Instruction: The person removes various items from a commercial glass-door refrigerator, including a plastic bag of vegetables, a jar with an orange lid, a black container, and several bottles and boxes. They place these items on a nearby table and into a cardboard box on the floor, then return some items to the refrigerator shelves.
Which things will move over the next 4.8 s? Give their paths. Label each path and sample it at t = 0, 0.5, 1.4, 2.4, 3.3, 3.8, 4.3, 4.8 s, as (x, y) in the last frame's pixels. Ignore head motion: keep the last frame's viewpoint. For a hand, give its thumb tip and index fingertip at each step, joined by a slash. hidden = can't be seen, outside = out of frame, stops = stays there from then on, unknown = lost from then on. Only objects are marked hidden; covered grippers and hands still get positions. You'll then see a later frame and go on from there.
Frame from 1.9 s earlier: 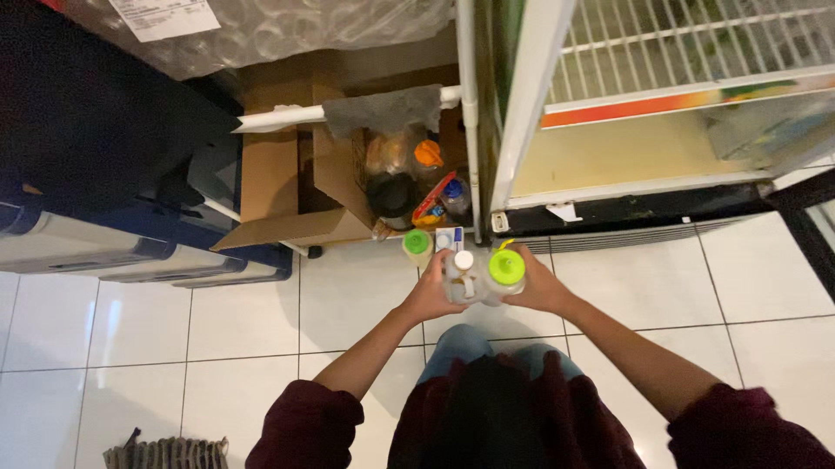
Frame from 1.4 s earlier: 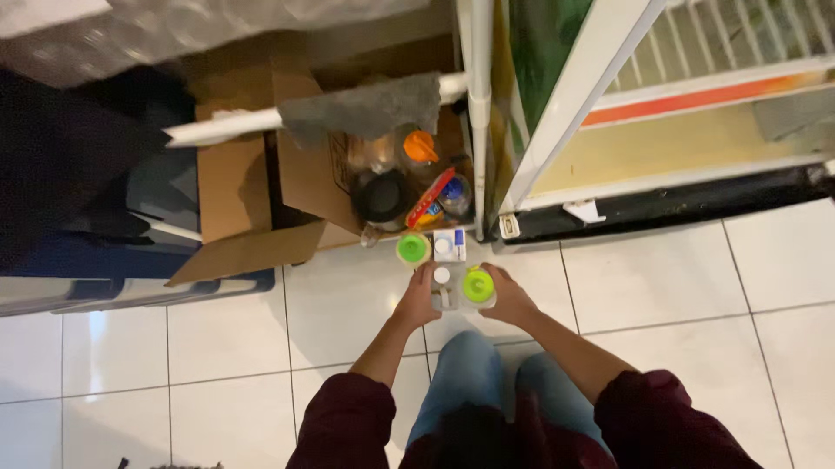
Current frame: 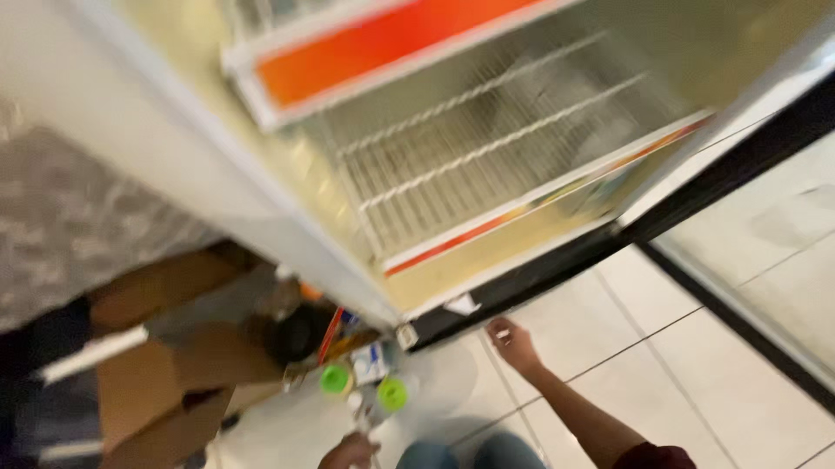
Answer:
clear plastic bag of cartons: (568, 117) (568, 117) (573, 125) (591, 192) (588, 219) (623, 270) (605, 372) (512, 368)
left hand: (400, 434)/(383, 432) (563, 242)/(545, 202) (566, 180)/(559, 145) (554, 180)/(560, 150) (543, 207)/(543, 194) (565, 255)/(585, 226) (552, 358)/(562, 335) (485, 370)/(492, 353)
right hand: (486, 328)/(488, 322) (615, 166)/(689, 129) (589, 191)/(638, 142) (629, 266)/(656, 207) (662, 285)/(693, 231) (698, 331)/(735, 269) (701, 417)/(688, 337) (575, 391)/(554, 340)

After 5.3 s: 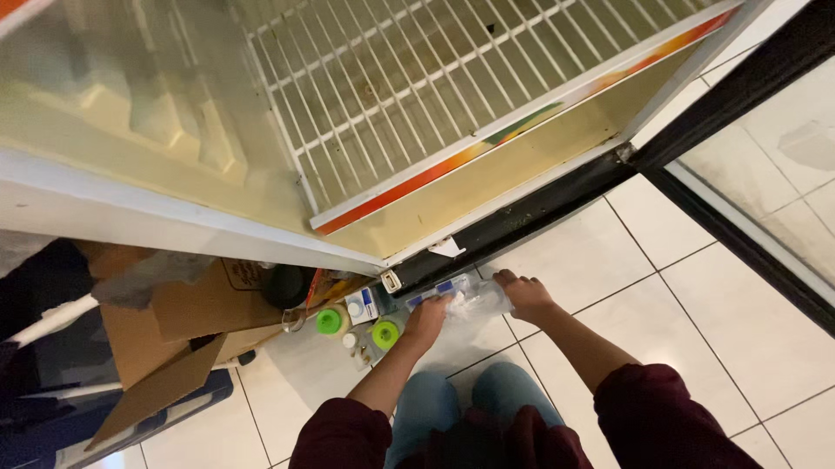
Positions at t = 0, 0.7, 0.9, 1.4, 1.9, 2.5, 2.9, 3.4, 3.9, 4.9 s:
left hand: (442, 312)/(449, 302) (442, 316)/(440, 298) (445, 318)/(440, 297) (448, 340)/(451, 307) (457, 341)/(457, 308) (455, 328)/(459, 306) (457, 337)/(461, 313) (458, 339)/(466, 313) (469, 337)/(469, 313) (426, 374)/(431, 367)
right hand: (516, 308)/(495, 275) (512, 288)/(489, 258) (519, 304)/(501, 262) (511, 312)/(492, 282) (510, 310)/(495, 286) (516, 311)/(495, 287) (512, 317)/(495, 292) (518, 318)/(499, 292) (516, 312)/(504, 293) (560, 372)/(562, 364)

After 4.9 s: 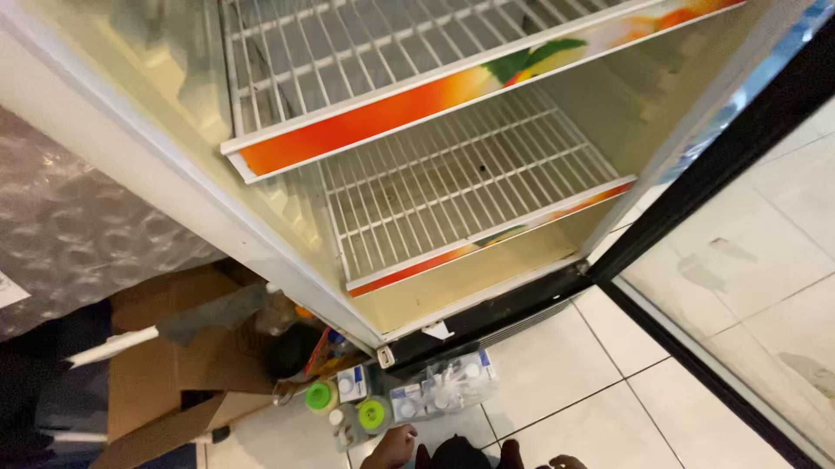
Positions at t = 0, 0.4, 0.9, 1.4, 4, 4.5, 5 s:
left hand: (417, 437)/(422, 432) (451, 385)/(452, 357) (462, 405)/(449, 352) (420, 401)/(402, 357) unknown
right hand: (538, 441)/(540, 436) (513, 392)/(518, 363) (480, 407)/(486, 364) (469, 402)/(476, 367) unknown

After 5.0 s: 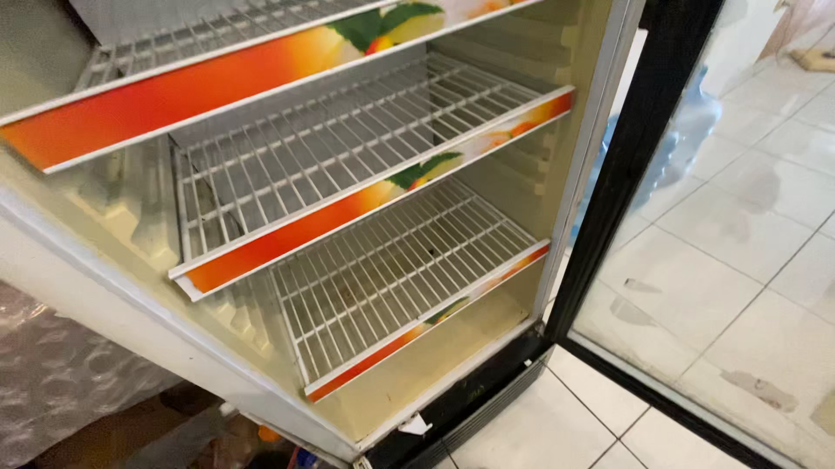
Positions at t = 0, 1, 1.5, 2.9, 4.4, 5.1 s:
clear plastic bag of cartons: hidden (543, 367) (534, 345) (476, 308) (481, 259) (478, 252)
left hand: outside (486, 354)/(493, 342) (490, 315)/(495, 300) (471, 334)/(444, 302) (463, 271)/(450, 257) (465, 271)/(454, 259)
right hand: outside/(499, 457) (602, 348)/(599, 342) (588, 343)/(582, 343) (500, 337)/(526, 307) (480, 295)/(518, 269) (479, 282)/(522, 273)

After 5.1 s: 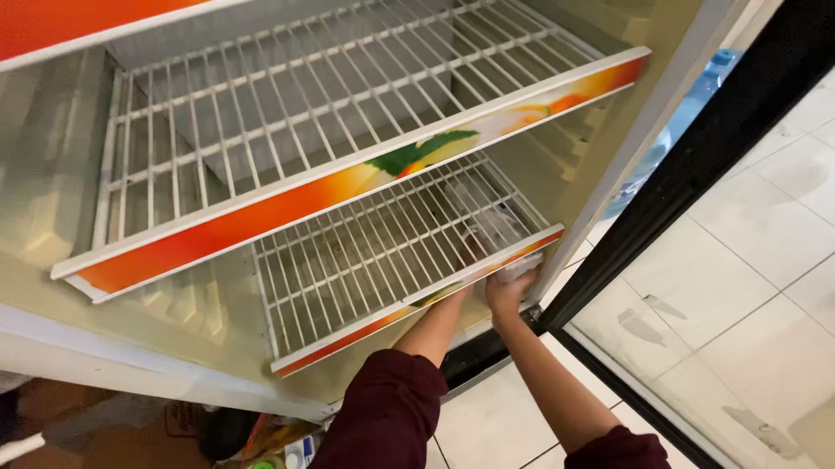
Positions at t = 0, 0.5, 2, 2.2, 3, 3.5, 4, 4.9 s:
clear plastic bag of cartons: (493, 232) (492, 236) (469, 277) stops
white and blue milk carton: (301, 452) (301, 452) (301, 452) (299, 450) (290, 452) outside (394, 405) (450, 238)
left hand: (475, 252)/(465, 235) (476, 245)/(468, 230) outside outside outside/(297, 463) outside/(249, 450) (412, 425)/(366, 377) (446, 257)/(427, 240)
right hand: (489, 265)/(541, 262) (491, 275)/(517, 262) (328, 468)/(312, 458) (319, 450)/(306, 427) outside/(291, 425) outside/(255, 467) (378, 444)/(419, 389) (465, 278)/(474, 257)

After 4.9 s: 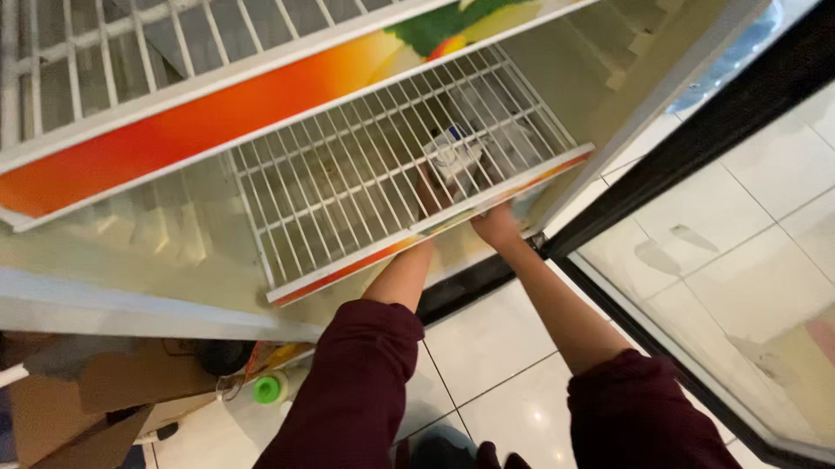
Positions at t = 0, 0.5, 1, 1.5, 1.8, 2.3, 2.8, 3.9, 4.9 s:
clear squeeze bottle with lime-green lid: (312, 398) (312, 398) (312, 398) (312, 398) (312, 398) (312, 398) (324, 398) (504, 274) (517, 264)
small clear jug with white cap: (281, 413) (281, 413) (281, 413) (281, 413) (281, 413) (279, 414) (291, 405) (432, 269) (446, 214)
white and blue milk carton: (454, 163) (447, 130) (443, 133) (452, 124) stops
left hand: (447, 184)/(428, 164) (436, 168)/(417, 151) (446, 159)/(426, 141) (369, 414)/(369, 393) (260, 432)/(248, 409) (297, 428)/(280, 412) (300, 417)/(291, 412) (419, 269)/(422, 253) (446, 241)/(416, 216)
right hand: (467, 207)/(478, 185) (476, 205)/(484, 186) (481, 215)/(486, 193) (500, 227)/(522, 191) (472, 249)/(469, 225) (325, 429)/(312, 375) (328, 421)/(330, 372) (485, 292)/(536, 245) (496, 277)/(546, 242)

